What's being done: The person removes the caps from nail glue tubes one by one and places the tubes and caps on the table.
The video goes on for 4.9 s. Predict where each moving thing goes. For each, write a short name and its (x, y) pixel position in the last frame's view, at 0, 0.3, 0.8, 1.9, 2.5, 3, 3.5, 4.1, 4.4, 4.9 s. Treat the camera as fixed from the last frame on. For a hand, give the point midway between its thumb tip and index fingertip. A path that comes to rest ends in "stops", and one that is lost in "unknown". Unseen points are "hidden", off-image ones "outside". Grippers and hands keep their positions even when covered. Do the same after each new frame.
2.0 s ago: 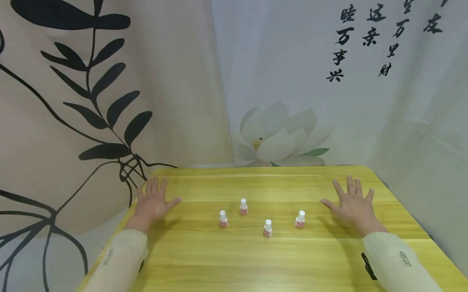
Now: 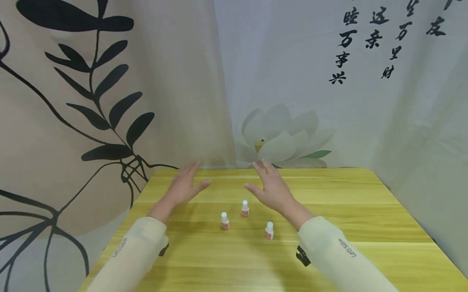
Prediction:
left hand: (201, 171) (206, 174) (209, 178) (216, 203) (218, 210) (219, 213) (220, 214) stops
right hand: (246, 174) (233, 182) (225, 206) (227, 223) (224, 225) (222, 226) stops

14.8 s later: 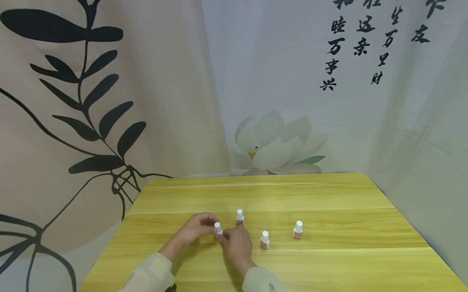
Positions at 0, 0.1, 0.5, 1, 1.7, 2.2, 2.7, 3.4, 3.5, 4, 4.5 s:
white nail glue cap with brush: (217, 225) (217, 226) (218, 226) (218, 225) (218, 224) (217, 222) (216, 220) (213, 218) (213, 218) (209, 219) (207, 221)
left hand: (215, 226) (214, 225) (215, 227) (215, 225) (215, 226) (213, 223) (212, 220) (211, 218) (210, 217) (206, 217) (203, 220)

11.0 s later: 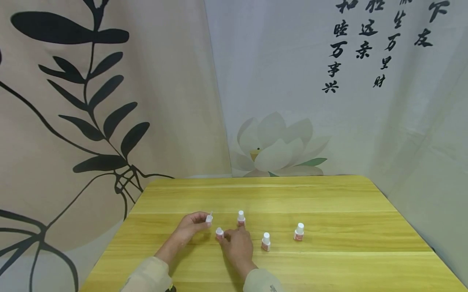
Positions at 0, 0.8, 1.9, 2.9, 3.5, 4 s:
white nail glue cap with brush: (209, 219) (210, 218) (210, 219) (207, 224) (207, 230) (207, 231)
left hand: (208, 220) (207, 220) (207, 219) (204, 225) (205, 231) (204, 233)

